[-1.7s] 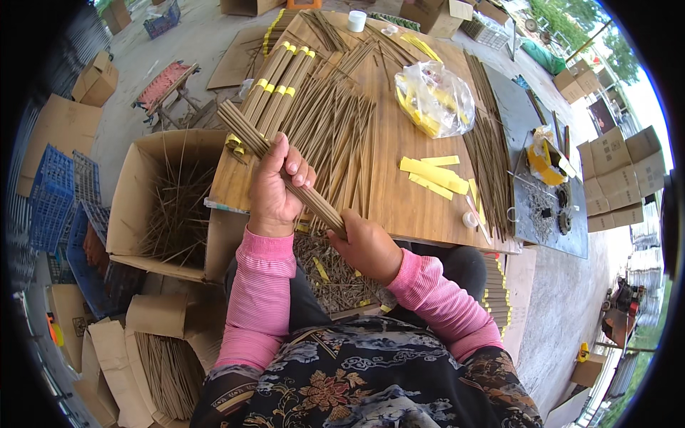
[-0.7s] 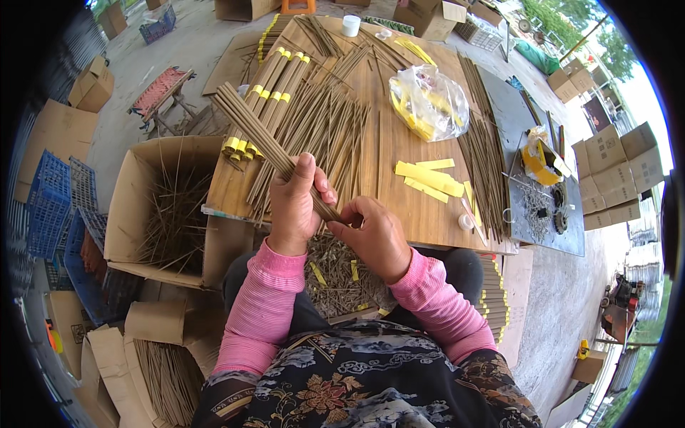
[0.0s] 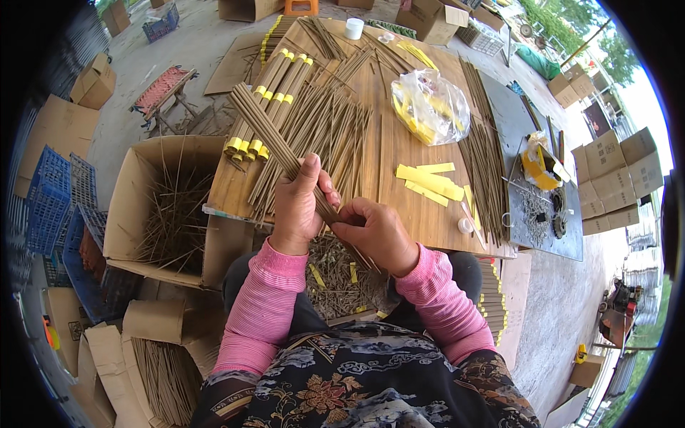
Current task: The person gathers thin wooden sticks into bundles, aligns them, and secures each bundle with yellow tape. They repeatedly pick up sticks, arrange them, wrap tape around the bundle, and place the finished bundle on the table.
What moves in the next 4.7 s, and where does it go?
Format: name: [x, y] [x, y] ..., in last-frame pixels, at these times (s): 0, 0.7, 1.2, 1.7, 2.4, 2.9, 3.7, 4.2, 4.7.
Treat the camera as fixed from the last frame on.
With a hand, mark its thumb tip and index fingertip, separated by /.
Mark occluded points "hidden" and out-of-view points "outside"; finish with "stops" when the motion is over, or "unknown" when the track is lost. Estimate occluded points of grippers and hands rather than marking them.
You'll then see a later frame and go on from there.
bundle of thin wooden sticks: [291, 163] [259, 180] [275, 178] [291, 176] [377, 140] [385, 162] [408, 150] [417, 152] [418, 154]
single thin wooden stick: [312, 195] [378, 228] [375, 158] [361, 136] stops
left hand: [311, 155]/[318, 174] [231, 141]/[247, 162] [258, 142]/[268, 168] [278, 142]/[284, 168] [404, 136]/[390, 157] [460, 168]/[439, 169] [493, 124]/[466, 129] [500, 114]/[482, 118] [478, 92]/[486, 111]
right hand: [338, 229]/[346, 223] [410, 268]/[414, 264] [374, 188]/[381, 180] [393, 175]/[399, 172] [392, 212]/[386, 182] [371, 198]/[377, 189] [379, 191]/[385, 190] [381, 186]/[388, 183] [381, 186]/[387, 184]

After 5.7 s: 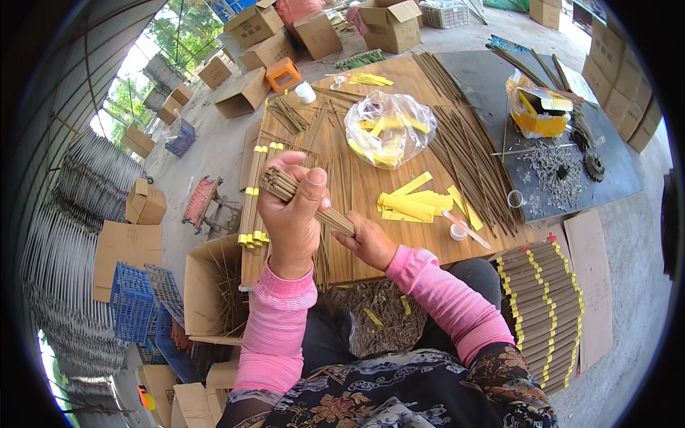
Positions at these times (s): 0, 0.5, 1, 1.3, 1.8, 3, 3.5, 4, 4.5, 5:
bundle of thin wooden sticks: [317, 208] [306, 209] [284, 223] [269, 233] [257, 278] [378, 305] [362, 327] [354, 326] [340, 312] [322, 291]
left hand: [291, 164]/[302, 163] [291, 160]/[294, 169] [306, 210]/[307, 215] [292, 231]/[295, 236] [300, 298]/[302, 296] [367, 346]/[363, 331] [335, 353]/[358, 354] [332, 358]/[352, 363] [326, 339]/[344, 349] [306, 320]/[327, 330]
right hand: [336, 235]/[345, 229] [335, 245]/[344, 239] [326, 278]/[332, 270] [328, 297]/[335, 288] [350, 311]/[345, 280] [352, 302]/[361, 324] [350, 297]/[358, 324] [337, 301]/[347, 327] [360, 234]/[336, 247] [409, 211]/[409, 200]

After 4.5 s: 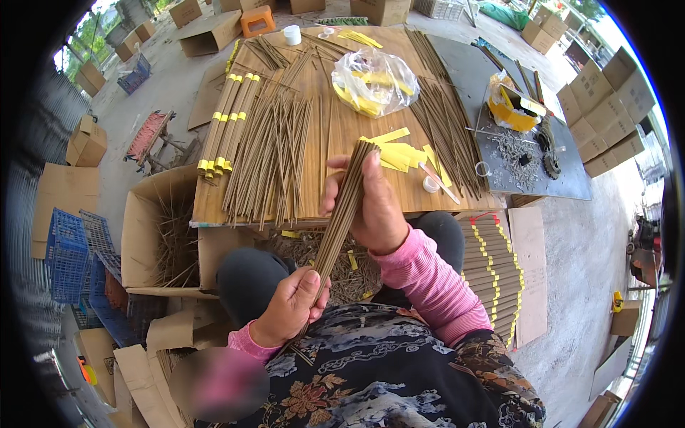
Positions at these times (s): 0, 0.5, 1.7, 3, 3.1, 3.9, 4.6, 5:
bundle of thin wooden sticks: [334, 238] [305, 219] [309, 217] [324, 249] [324, 249] [325, 243] stops
yellow paper strip: hidden [385, 150] [372, 147] [314, 278] [313, 278] [315, 272] [319, 273] [319, 277]
left hand: [313, 271]/[328, 285] [286, 251]/[306, 265] [292, 247]/[309, 264] [302, 272]/[331, 262] [301, 271]/[332, 263] [303, 268]/[324, 284] stops
right hand: [372, 154]/[338, 166] [382, 160]/[383, 151] [374, 149]/[374, 147] [317, 280]/[328, 289] [316, 281]/[327, 289] [318, 280]/[331, 289] [321, 281]/[332, 289] [324, 285]/[329, 286]

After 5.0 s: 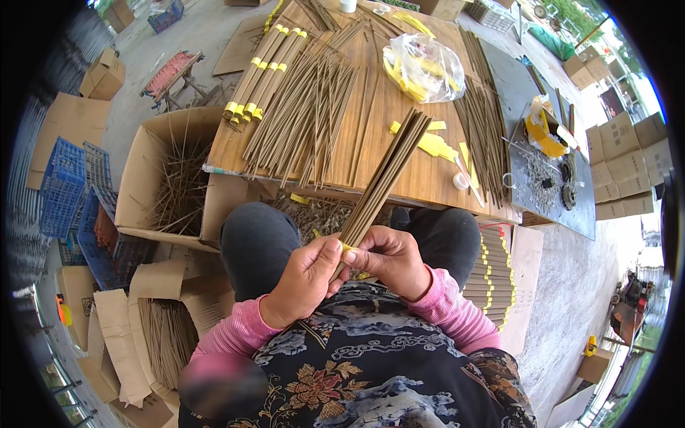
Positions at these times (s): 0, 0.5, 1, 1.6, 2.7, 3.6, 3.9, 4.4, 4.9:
bundle of thin wooden sticks: [362, 216] [368, 220] [383, 235] [397, 238] [396, 234] [391, 227] [393, 221] [391, 212] [388, 213]
yellow paper strip: [346, 248] [344, 236] [344, 245] [345, 257] [350, 262] [361, 258] [364, 244] [361, 236] [355, 247]
left hand: [334, 239]/[349, 259] [347, 252]/[353, 231] [356, 262]/[372, 238] [356, 263]/[354, 223] [360, 259]/[366, 237] [355, 252]/[363, 219] [353, 250]/[361, 216] [349, 252]/[360, 214] [360, 269]/[364, 225]
right hand: [352, 258]/[353, 259] [355, 260]/[360, 258] [367, 272]/[353, 263] [367, 283]/[359, 268] [367, 250]/[365, 239] [371, 235]/[363, 236] [362, 247]/[359, 227] [360, 253]/[356, 224] [361, 260]/[357, 235]

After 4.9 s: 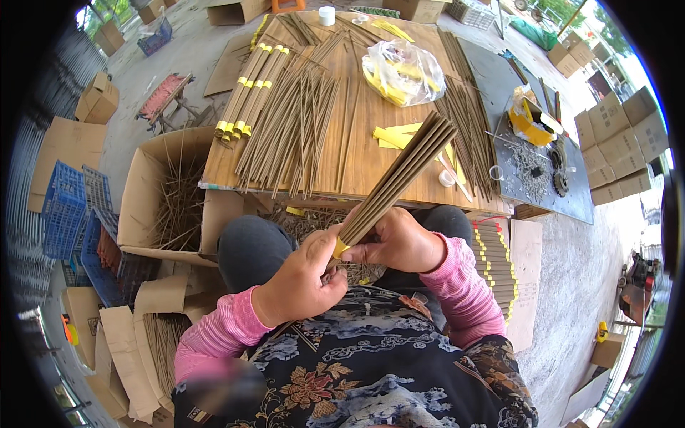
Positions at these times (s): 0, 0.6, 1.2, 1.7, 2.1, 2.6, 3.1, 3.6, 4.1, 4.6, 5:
bundle of thin wooden sticks: [369, 212] [366, 198] [359, 148] [336, 142] [331, 159] [327, 161] [331, 162] [332, 161] [334, 162] [335, 162] [343, 164]
yellow paper strip: [340, 247] [341, 234] [352, 186] [339, 175] [330, 185] [322, 187] [325, 189] [326, 191] [328, 193] [330, 193] [338, 194]
flat wooden glue spatula: [455, 179] [455, 179] [449, 174] [393, 191] [354, 201] [344, 206] [344, 205] [347, 213] [354, 209] [344, 215] [348, 210]
left hand: [347, 267]/[347, 224] [340, 235]/[355, 240] [337, 174]/[356, 175] [319, 157]/[351, 166] [315, 175]/[347, 180] [312, 181]/[343, 181] [316, 182]/[345, 182] [315, 186]/[344, 186] [318, 186]/[347, 187] [316, 190]/[344, 185] [322, 191]/[351, 191]
right hand: [348, 259]/[343, 236] [351, 249]/[357, 217] [455, 188]/[462, 191] [414, 222]/[403, 209] [379, 241]/[378, 208] [377, 244]/[373, 210] [383, 240]/[374, 210] [381, 237]/[373, 215] [381, 234]/[373, 210] [378, 236]/[361, 226] [382, 230]/[367, 217]

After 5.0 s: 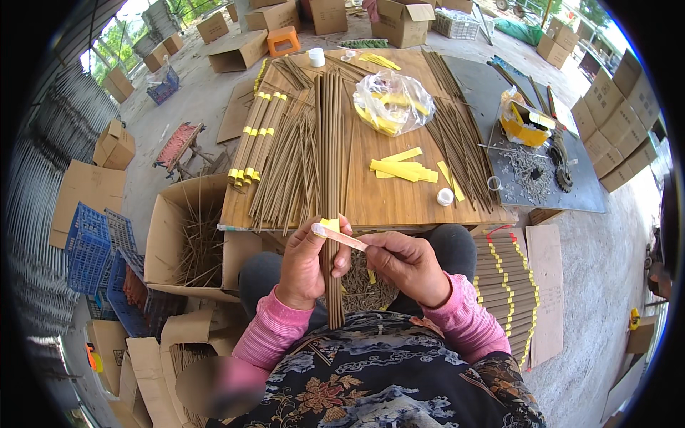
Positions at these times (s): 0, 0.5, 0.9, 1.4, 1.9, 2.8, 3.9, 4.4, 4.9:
bundle of thin wooden sticks: [331, 199] [333, 200] [323, 198] [343, 185] [367, 192] [354, 212] [303, 195] [310, 229] [307, 242]
yellow paper strip: [330, 226] [329, 231] [326, 222] [347, 215] [366, 231] [351, 245] [318, 219] hidden hidden
flat wooden glue spatula: [341, 239] [345, 228] [415, 184] [445, 192] [453, 198] stops
left hand: [315, 225]/[342, 221] [318, 223]/[346, 224] [310, 216]/[335, 220] [337, 211]/[352, 212] [359, 235]/[368, 219] [331, 235]/[369, 232] [302, 212]/[311, 188] [285, 189]/[280, 167] [255, 165]/[264, 159]
right hand: [372, 253]/[359, 243] [376, 249]/[364, 235] [431, 210]/[431, 197] [451, 204]/[454, 199] [362, 240]/[351, 216] [358, 247]/[347, 224] [334, 253]/[322, 233] [309, 260]/[315, 233] [305, 269]/[316, 261]

